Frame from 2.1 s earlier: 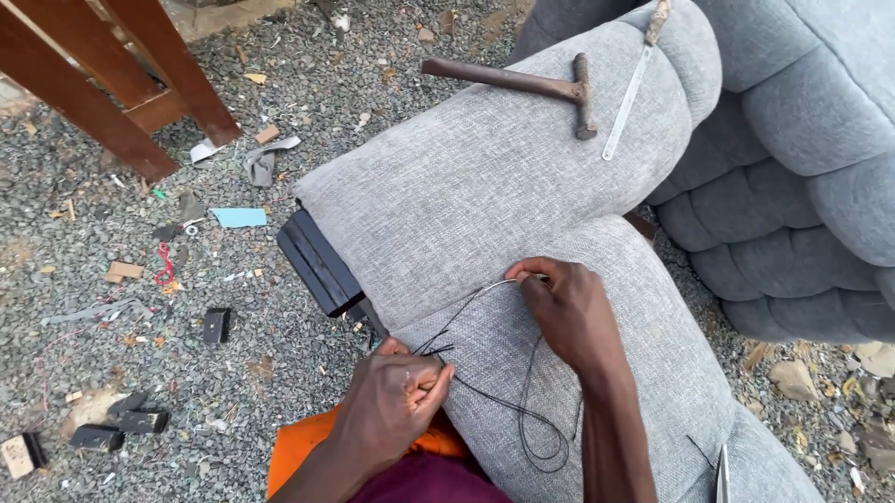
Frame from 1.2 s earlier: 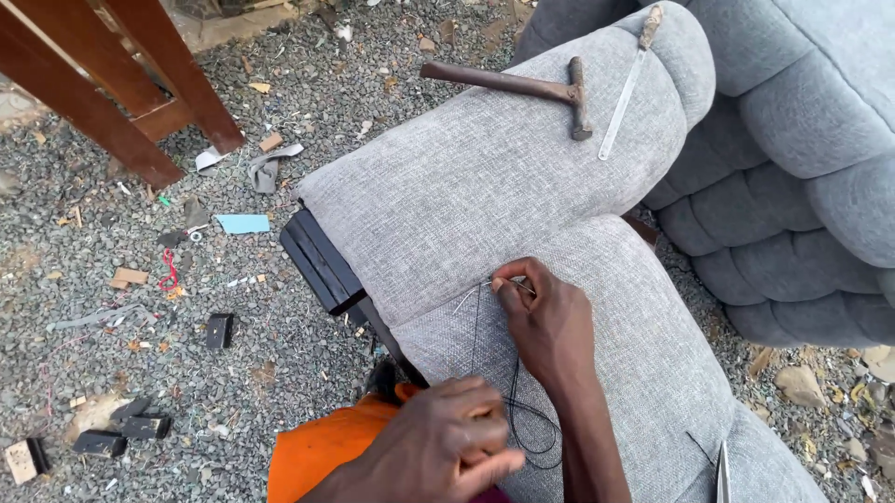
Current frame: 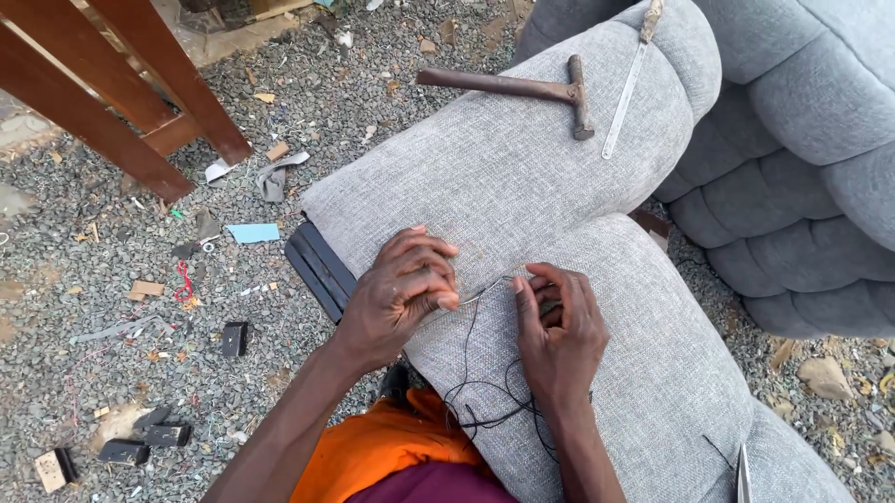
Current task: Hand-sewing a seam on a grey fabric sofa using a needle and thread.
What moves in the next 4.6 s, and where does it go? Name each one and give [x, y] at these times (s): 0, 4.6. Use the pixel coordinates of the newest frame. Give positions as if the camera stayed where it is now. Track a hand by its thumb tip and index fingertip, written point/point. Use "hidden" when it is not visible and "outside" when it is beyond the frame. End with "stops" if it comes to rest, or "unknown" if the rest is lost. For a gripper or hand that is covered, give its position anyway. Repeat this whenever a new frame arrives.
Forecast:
curved metal needle: [482, 291] [673, 342]
black sewing thread: [489, 398] [517, 440]
left hand: [464, 299]/[454, 310] [397, 381]/[403, 315]
right hand: [522, 279]/[532, 270] [718, 367]/[688, 358]

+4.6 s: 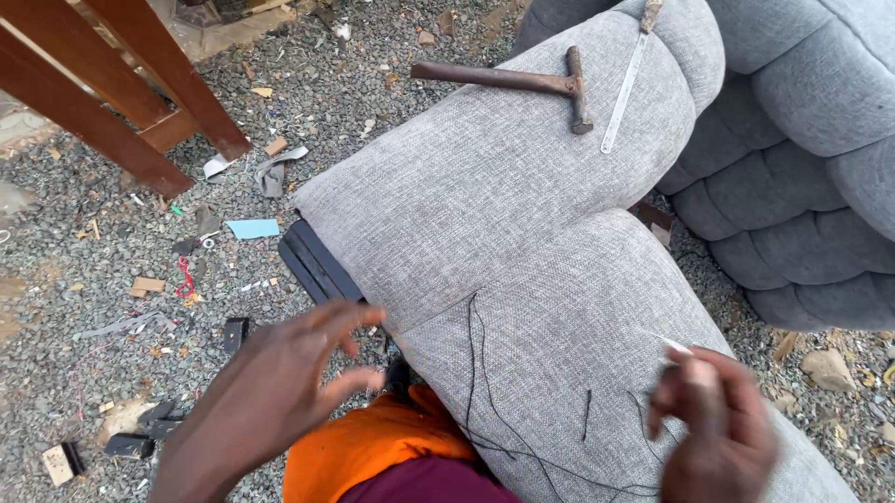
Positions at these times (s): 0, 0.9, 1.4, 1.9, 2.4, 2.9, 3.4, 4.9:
curved metal needle: [668, 342] [508, 290] [510, 285] [510, 284] [510, 284] [511, 291] [511, 289] [509, 281]
black sewing thread: [510, 440] [483, 401] [483, 399] [484, 402] [477, 431] [471, 425] [474, 419] [472, 415]
left hand: [387, 383]/[394, 316] [466, 283]/[445, 233] [474, 324]/[449, 290] [478, 348]/[470, 335] [451, 406]/[436, 407] [459, 298]/[429, 237] [464, 278]/[450, 238] [462, 291]/[452, 241]
right hand: [713, 368]/[684, 359] [524, 306]/[506, 292] [533, 303]/[517, 285] [537, 304]/[521, 286] [537, 305]/[519, 287] [528, 307]/[510, 290] [528, 307]/[512, 290] [523, 282]/[525, 283]

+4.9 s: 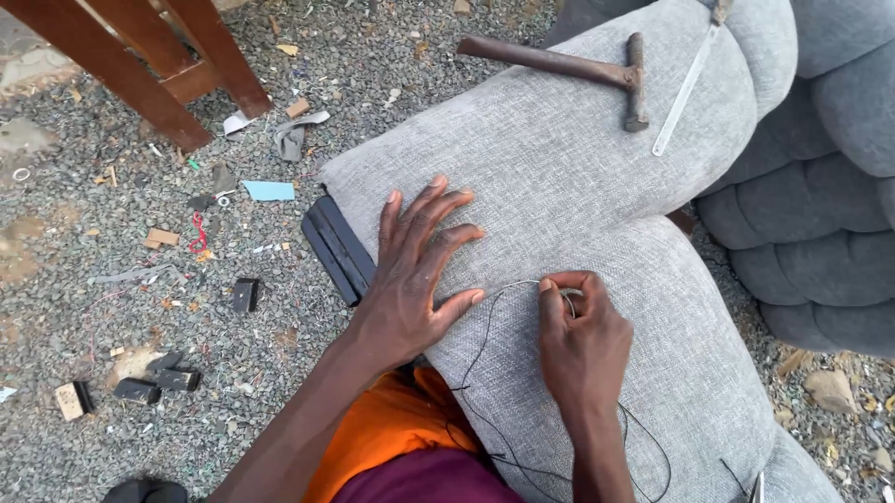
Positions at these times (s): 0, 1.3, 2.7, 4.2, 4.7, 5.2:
curved metal needle: [534, 282] [545, 285] [490, 292] hidden hidden hidden
black sewing thread: [482, 416] [486, 420] [490, 420] [584, 434] [567, 433] [566, 400]
left hand: [486, 290]/[483, 238] [486, 288]/[480, 237] [480, 313]/[479, 311] [502, 386]/[440, 404] [496, 387]/[504, 371] [445, 454]/[445, 434]
right hand: [549, 284]/[550, 286] [512, 286]/[527, 284] [506, 295]/[517, 278] unknown

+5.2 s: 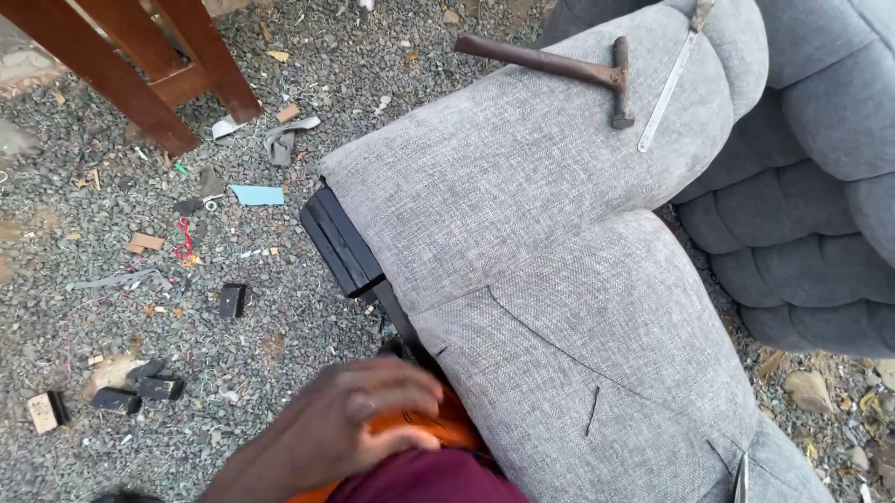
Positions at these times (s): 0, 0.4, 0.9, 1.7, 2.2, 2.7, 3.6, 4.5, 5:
curved metal needle: hidden [572, 301] [528, 279] [510, 285] [513, 284] [516, 285] [514, 284] [505, 284] [505, 280]
black sewing thread: [557, 390] [555, 353] [610, 398] [612, 396] [621, 402] [626, 406] [625, 414] [626, 414] [635, 422]
left hand: [441, 439]/[441, 420] [464, 296]/[457, 239] [473, 284]/[460, 222] [469, 283]/[465, 222] [463, 293]/[463, 227] [463, 288]/[463, 231] [460, 299]/[457, 237] [457, 297]/[459, 239] [450, 288]/[457, 238]

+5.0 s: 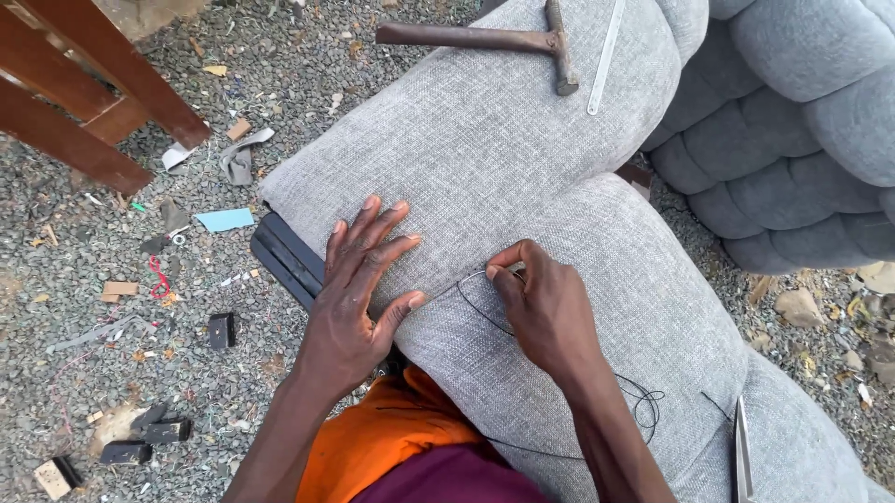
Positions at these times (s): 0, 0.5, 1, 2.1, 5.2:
curved metal needle: [478, 271] [482, 273] [440, 300] [426, 320] hidden
black sewing thread: [629, 391] [631, 388] [637, 397] [590, 366] [566, 377]
left hand: [421, 292]/[417, 241] [421, 292]/[420, 242] [417, 291]/[422, 248] [434, 309]/[431, 324] [443, 376]/[448, 344]
right hand: [494, 269]/[494, 274] [496, 274]/[503, 276] [462, 279]/[486, 309] [433, 337]/[429, 298] [798, 405]/[772, 386]

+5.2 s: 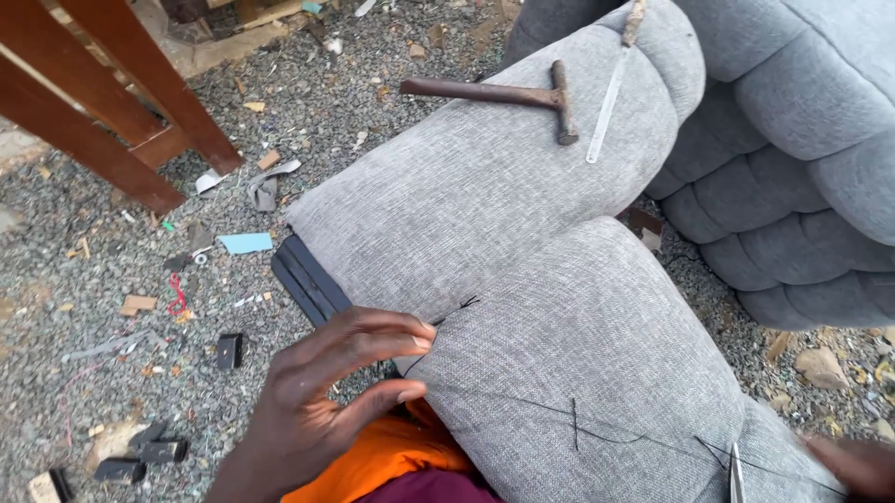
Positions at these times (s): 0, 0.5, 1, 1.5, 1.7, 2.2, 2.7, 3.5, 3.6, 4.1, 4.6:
curved metal needle: hidden [538, 326] [559, 326] [577, 325] [583, 325] [468, 308] [467, 305] [471, 304] [468, 302] stops
black sewing thread: [559, 412] [512, 429] [547, 403] [569, 387] [535, 383] [561, 395] [560, 392] [482, 382] [487, 376] stops
left hand: [427, 388]/[433, 358] [546, 413]/[537, 402] [312, 393]/[271, 426] [255, 394]/[234, 384] [378, 334]/[371, 288] [434, 311]/[417, 248] [431, 312]/[414, 249] [424, 330]/[414, 253] [425, 329]/[414, 253] [419, 316]/[414, 253] [421, 314]/[410, 254]
right hand: [791, 453]/[764, 431] [582, 361]/[532, 347] unknown

